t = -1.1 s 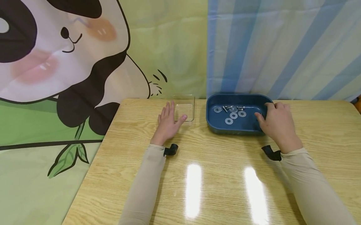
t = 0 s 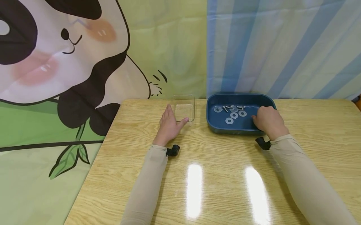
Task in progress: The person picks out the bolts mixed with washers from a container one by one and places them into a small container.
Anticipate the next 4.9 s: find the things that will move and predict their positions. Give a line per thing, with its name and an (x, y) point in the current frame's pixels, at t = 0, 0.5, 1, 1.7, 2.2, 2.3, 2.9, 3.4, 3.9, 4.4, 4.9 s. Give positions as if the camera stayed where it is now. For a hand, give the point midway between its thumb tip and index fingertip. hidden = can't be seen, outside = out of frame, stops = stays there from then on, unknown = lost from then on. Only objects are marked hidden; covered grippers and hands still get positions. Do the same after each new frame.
thin dark screw: hidden hidden (252, 114) (250, 113) (248, 109) (247, 109) (242, 107) (235, 107) (229, 107) (221, 109) (213, 109)
right hand: (257, 118) (259, 116) (257, 116) (254, 117) (253, 114) (252, 114) (247, 111) (240, 110) (233, 111) (223, 112) (214, 112)

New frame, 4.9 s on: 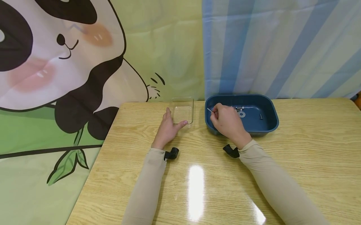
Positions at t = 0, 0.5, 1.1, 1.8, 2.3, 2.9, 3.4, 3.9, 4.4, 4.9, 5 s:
thin dark screw: (210, 111) (202, 111) (194, 111) (190, 111) (188, 114) (187, 116) (177, 121) stops
right hand: (212, 113) (205, 113) (197, 113) (193, 113) (190, 115) (189, 116) (189, 117) (196, 115) (206, 112) (217, 111) (219, 111)

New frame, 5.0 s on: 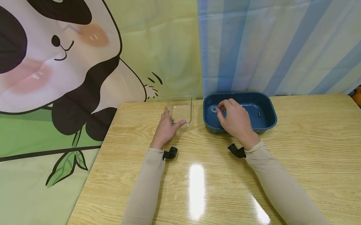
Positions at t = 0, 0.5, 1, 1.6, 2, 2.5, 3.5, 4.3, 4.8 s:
thin dark screw: (259, 113) hidden hidden hidden hidden hidden hidden (250, 111) (249, 109)
right hand: (217, 109) (228, 108) (238, 108) (249, 107) (254, 111) (252, 117) (256, 115) (256, 111) (253, 113)

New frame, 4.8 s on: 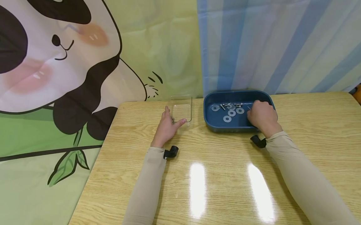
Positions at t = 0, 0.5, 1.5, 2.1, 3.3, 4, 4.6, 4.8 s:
thin dark screw: (249, 108) (246, 107) (235, 106) (226, 107) (203, 110) (193, 110) (188, 112) (187, 113)
right hand: (253, 112) (249, 109) (238, 108) (228, 108) (204, 111) (195, 112) (190, 113) (189, 113)

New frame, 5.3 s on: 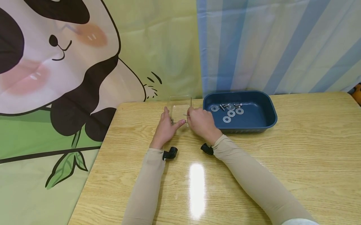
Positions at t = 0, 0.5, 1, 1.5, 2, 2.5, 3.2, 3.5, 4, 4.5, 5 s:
thin dark screw: (185, 116) (185, 117) (175, 120) stops
right hand: (187, 116) (187, 117) (189, 115) (196, 112) (202, 110) (209, 108) (216, 107) (218, 107) (220, 107) (220, 109) (223, 110)

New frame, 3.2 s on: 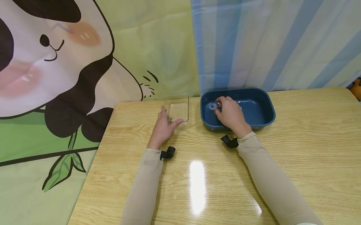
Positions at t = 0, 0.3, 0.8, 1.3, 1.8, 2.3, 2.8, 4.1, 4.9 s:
thick silver bolt: (219, 105) (219, 105) (219, 105) (220, 106) (221, 109) (220, 111) (220, 110) (217, 105) (209, 106)
right hand: (214, 106) (216, 105) (217, 105) (218, 107) (221, 108) (222, 112) (224, 111) (220, 106) (211, 107)

